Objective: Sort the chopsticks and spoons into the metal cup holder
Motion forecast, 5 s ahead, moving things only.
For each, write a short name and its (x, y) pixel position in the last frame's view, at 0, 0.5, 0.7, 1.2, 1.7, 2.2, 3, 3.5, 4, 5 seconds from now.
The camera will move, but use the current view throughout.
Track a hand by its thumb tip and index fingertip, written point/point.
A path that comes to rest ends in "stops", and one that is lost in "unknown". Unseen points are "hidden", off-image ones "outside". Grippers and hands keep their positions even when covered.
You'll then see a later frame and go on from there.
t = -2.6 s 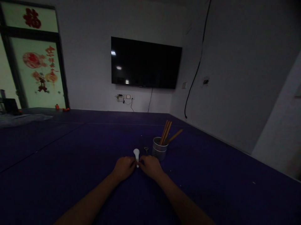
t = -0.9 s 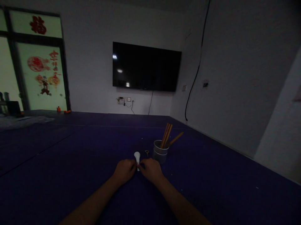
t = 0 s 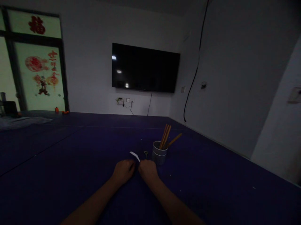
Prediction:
white ceramic spoon: (137, 156) (138, 151) (146, 145) (162, 144) (161, 146) stops
left hand: (134, 166)/(134, 168) (134, 165)/(133, 169) (134, 165)/(132, 169) (134, 165)/(133, 170) (135, 166)/(133, 170) (135, 166)/(132, 170) (134, 166)/(133, 170) (134, 167)/(133, 170) (134, 166)/(134, 168) (133, 161)/(136, 155)
right hand: (142, 165)/(141, 168) (144, 154)/(143, 156) (154, 147)/(151, 147) (166, 144)/(164, 143) (162, 144)/(161, 144) (160, 146)/(161, 148) (149, 152)/(150, 154) unknown

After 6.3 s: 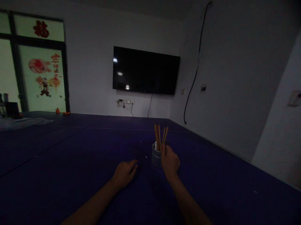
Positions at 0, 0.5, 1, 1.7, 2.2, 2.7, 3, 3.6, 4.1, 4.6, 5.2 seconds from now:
white ceramic spoon: (156, 148) (156, 148) (156, 148) (156, 148) (156, 148) (156, 148) (156, 148) (157, 147) (135, 153) (127, 154) (98, 145)
thin metal spoon: (166, 146) (166, 147) (166, 147) (166, 147) (166, 147) (166, 147) (166, 147) (167, 148) (150, 153) (138, 148) (108, 139)
metal cup holder: (158, 156) (158, 156) (158, 156) (158, 156) (158, 156) (158, 156) (159, 154) (160, 154) (140, 158) (128, 155) (101, 148)
bunch of wooden chopsticks: (160, 141) (160, 141) (160, 141) (160, 141) (160, 141) (160, 141) (160, 141) (163, 140) (137, 144) (121, 142) (91, 137)
left hand: (136, 167)/(138, 163) (137, 167)/(136, 168) (135, 168)/(136, 168) (132, 167)/(134, 166) (133, 167)/(134, 166) (132, 167)/(133, 168) (133, 166)/(133, 169) (133, 166)/(133, 169) (140, 170)/(135, 152) unknown
right hand: (163, 147)/(165, 148) (142, 159)/(142, 162) (134, 164)/(136, 170) (134, 165)/(134, 170) (135, 164)/(135, 170) (143, 158)/(142, 152) (155, 153)/(158, 149) (156, 153)/(157, 152) (140, 160)/(140, 159) (135, 165)/(132, 157) (133, 168)/(130, 165)

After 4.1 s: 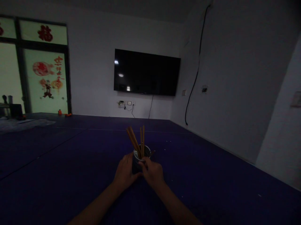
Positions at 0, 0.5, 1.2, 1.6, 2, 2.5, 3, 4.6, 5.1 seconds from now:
white ceramic spoon: (136, 154) (128, 156) (99, 146) (97, 145) stops
thin metal spoon: (151, 154) (139, 150) (109, 140) (108, 138) stops
metal cup holder: (141, 159) (129, 157) (103, 150) (101, 150) stops
bunch of wooden chopsticks: (138, 146) (122, 144) (92, 138) stops
right hand: (141, 162)/(141, 161) (136, 167)/(133, 159) (135, 169)/(131, 167) (134, 171)/(131, 168) (133, 172)/(130, 168) (139, 175)/(136, 175) (141, 177)/(139, 176) (135, 169)/(136, 175) (135, 169)/(136, 175)

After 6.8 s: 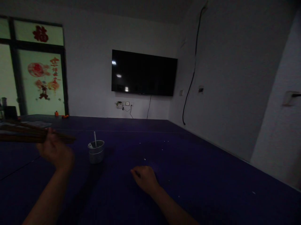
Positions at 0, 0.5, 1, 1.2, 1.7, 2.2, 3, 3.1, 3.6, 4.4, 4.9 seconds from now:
white ceramic spoon: (91, 147) (91, 147) (91, 147) (91, 147) (91, 147) (91, 147) (91, 147) (91, 147) (91, 147) (99, 145) (104, 146)
thin metal spoon: (95, 140) (95, 140) (95, 140) (95, 140) (95, 140) (95, 140) (95, 140) (95, 140) (95, 140) (104, 140) (111, 138)
metal cup holder: (96, 153) (96, 153) (96, 153) (96, 153) (96, 153) (96, 153) (96, 153) (96, 153) (96, 153) (105, 153) (108, 152)
bunch of wooden chopsticks: (38, 135) (71, 145) (71, 170) (68, 170) (71, 169) (75, 168) (73, 170) stops
left hand: (53, 136)/(51, 127) (75, 153)/(78, 152) (83, 161)/(87, 151) (81, 162)/(85, 156) (83, 162)/(83, 163) (84, 161)/(86, 163) unknown

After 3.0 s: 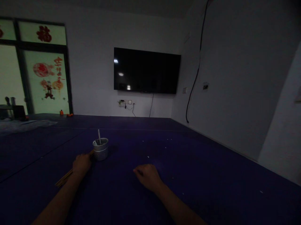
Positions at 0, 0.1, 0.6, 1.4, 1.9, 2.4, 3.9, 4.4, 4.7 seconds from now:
white ceramic spoon: (95, 144) (95, 144) (95, 144) (103, 143) (108, 144) hidden hidden hidden hidden
thin metal spoon: (100, 138) (100, 138) (100, 138) (108, 138) (115, 136) (115, 136) (115, 136) (108, 136) (108, 138)
metal cup holder: (101, 149) (101, 149) (101, 149) (109, 150) (112, 150) stops

